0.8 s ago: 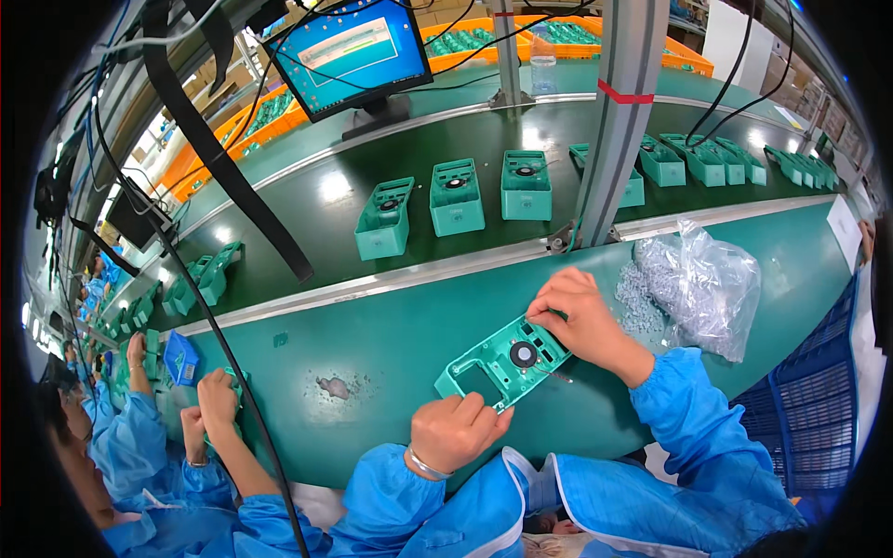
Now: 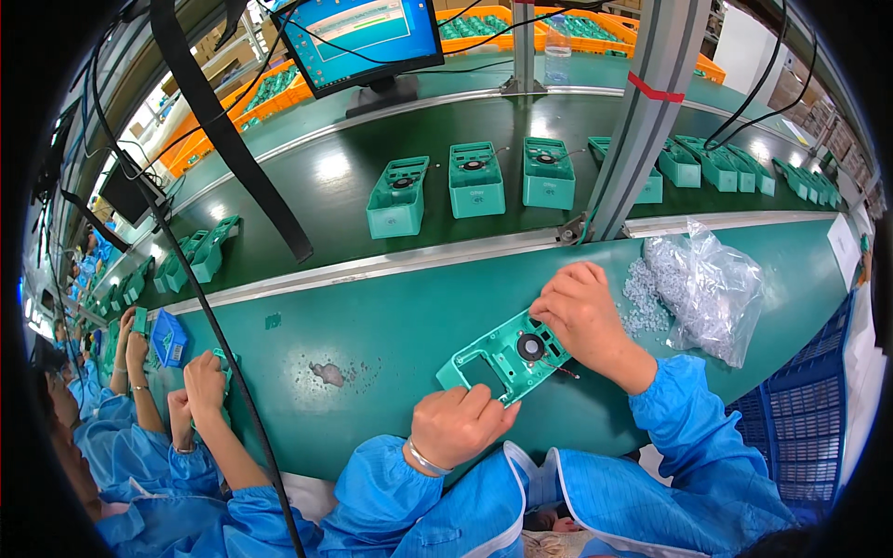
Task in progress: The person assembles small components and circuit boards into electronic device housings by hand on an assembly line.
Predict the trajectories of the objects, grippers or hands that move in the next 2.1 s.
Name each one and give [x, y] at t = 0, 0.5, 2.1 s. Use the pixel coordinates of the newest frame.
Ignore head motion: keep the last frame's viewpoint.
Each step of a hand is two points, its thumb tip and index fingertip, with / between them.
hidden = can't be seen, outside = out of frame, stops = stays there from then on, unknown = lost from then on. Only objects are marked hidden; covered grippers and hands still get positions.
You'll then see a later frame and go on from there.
right hand: [540, 317]/[538, 314] [535, 349]/[533, 326] [618, 304]/[618, 299]

